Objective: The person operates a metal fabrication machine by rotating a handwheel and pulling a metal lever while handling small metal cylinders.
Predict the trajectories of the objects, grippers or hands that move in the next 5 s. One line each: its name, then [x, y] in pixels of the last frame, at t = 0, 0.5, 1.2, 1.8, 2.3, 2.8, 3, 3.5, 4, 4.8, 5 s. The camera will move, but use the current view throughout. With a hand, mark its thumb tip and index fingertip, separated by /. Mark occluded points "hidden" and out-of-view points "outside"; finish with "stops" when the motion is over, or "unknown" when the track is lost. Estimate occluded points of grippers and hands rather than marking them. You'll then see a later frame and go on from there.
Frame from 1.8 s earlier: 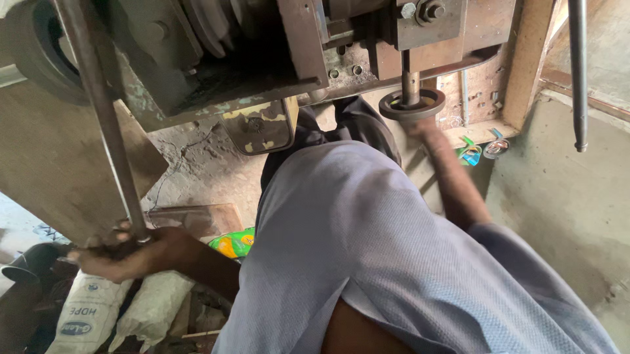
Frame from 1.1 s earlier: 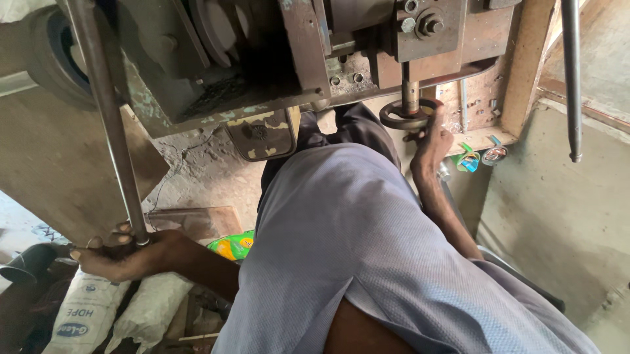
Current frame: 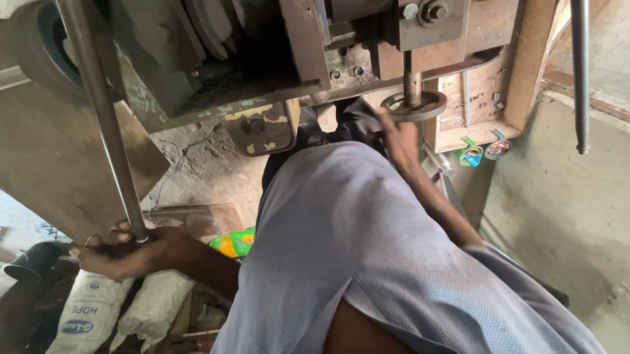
right hand: [383, 119]/[380, 123] [384, 117]/[387, 111] [403, 108]/[401, 100] [467, 100]/[441, 115] [474, 95]/[445, 116] [432, 108]/[424, 112] [387, 127]/[386, 126] [391, 127]/[391, 123] [431, 104]/[408, 114] [466, 95]/[438, 108] [436, 101]/[417, 118]

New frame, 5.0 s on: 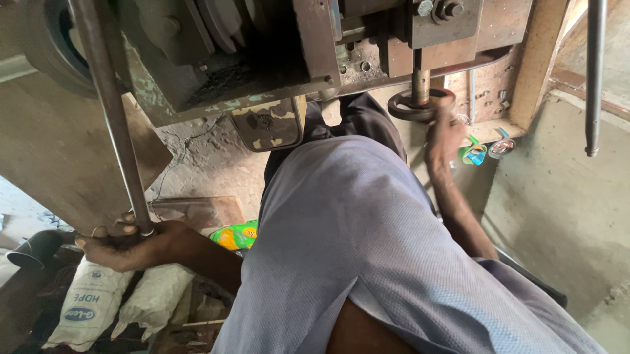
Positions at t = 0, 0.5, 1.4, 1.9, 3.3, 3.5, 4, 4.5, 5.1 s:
left hand: [119, 223]/[84, 247] [119, 218]/[84, 246] [124, 221]/[89, 249] [118, 220]/[81, 250] [146, 220]/[97, 255] [151, 213]/[108, 233] [115, 225]/[79, 251] stops
right hand: [446, 102]/[426, 119] [425, 127]/[416, 127] [400, 120]/[398, 116] [475, 100]/[446, 100] [425, 109]/[425, 97] [428, 110]/[429, 96] [387, 120]/[392, 108] [416, 112]/[404, 131] [475, 101]/[444, 121]

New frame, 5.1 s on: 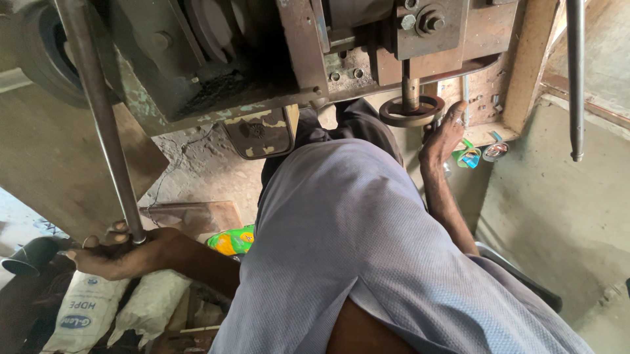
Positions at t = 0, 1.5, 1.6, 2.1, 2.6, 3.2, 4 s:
left hand: [111, 231]/[73, 257] [112, 232]/[73, 259] [115, 228]/[78, 256] [111, 232]/[74, 253] [109, 232]/[72, 257] [120, 234]/[86, 258] [123, 231]/[86, 260]
right hand: [467, 104]/[438, 123] [386, 121]/[386, 117] [407, 130]/[401, 127] [443, 109]/[418, 115] [472, 103]/[444, 117] [378, 116]/[382, 111] [385, 116]/[386, 117]

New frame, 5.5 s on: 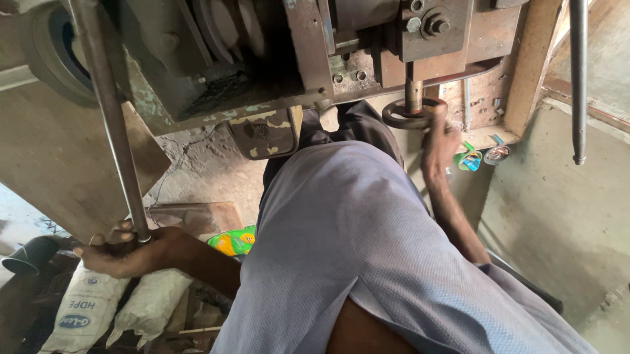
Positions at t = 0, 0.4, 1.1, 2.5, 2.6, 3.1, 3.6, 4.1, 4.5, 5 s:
long steel lever: [113, 116] [113, 117] [115, 115] [119, 113] [124, 114] [127, 117] [115, 110] [117, 101] stops
left hand: [121, 227]/[86, 257] [118, 224]/[80, 250] [111, 225]/[72, 253] [119, 227]/[82, 255] [123, 226]/[85, 253] [121, 221]/[81, 249] [105, 233]/[74, 255] [99, 237]/[68, 242] [75, 251]/[81, 231] [111, 227]/[77, 249]
right hand: [441, 112]/[422, 120] [429, 120]/[421, 123] [407, 134]/[397, 132] [440, 110]/[421, 123] [409, 119]/[404, 126] [387, 140]/[379, 139] [392, 130]/[391, 133] [429, 107]/[413, 127] [469, 105]/[434, 121] [444, 106]/[422, 124]

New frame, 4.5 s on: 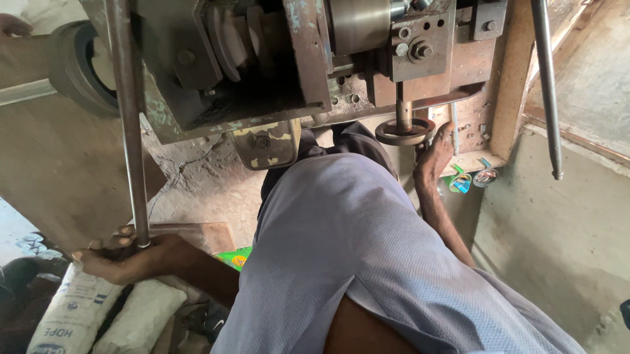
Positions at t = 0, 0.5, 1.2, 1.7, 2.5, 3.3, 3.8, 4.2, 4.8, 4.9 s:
round metal handwheel: [405, 131] [406, 130] [403, 127] [407, 128] [406, 131] [406, 130] [401, 126] [391, 125] [375, 117] [376, 120]
long steel lever: [129, 119] [131, 116] [132, 120] [130, 118] [127, 117] [130, 118] [122, 119] [132, 135] [145, 139] [149, 137]
left hand: [78, 260]/[83, 242] [116, 235]/[82, 256] [139, 226]/[99, 260] [116, 231]/[79, 256] [128, 234]/[88, 261] [123, 236]/[89, 259] [126, 240]/[90, 255] [112, 247]/[120, 232] [182, 207]/[162, 198] [185, 206]/[162, 194]
right hand: [455, 124]/[424, 139] [432, 126]/[413, 143] [391, 130]/[390, 132] [415, 139]/[409, 133] [457, 127]/[430, 145] [389, 131]/[386, 134] [415, 132]/[415, 126] [412, 131]/[406, 137] [375, 129]/[379, 122] [375, 131]/[381, 127]

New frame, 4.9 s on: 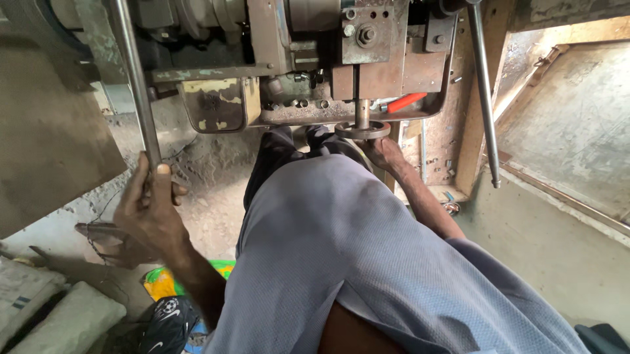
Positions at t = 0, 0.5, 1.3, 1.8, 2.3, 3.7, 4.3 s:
long steel lever: [139, 91] [147, 101] [159, 112] [162, 109] [159, 107] [140, 87] [145, 86]
left hand: [163, 171]/[141, 155] [168, 165]/[146, 147] [179, 162]/[157, 148] [182, 161]/[160, 148] [179, 160]/[162, 149] [170, 166]/[154, 156] [169, 166]/[153, 158]
right hand: [360, 142]/[366, 140] [415, 40]/[426, 27] outside outside outside [405, 15]/[410, 11] [401, 15]/outside

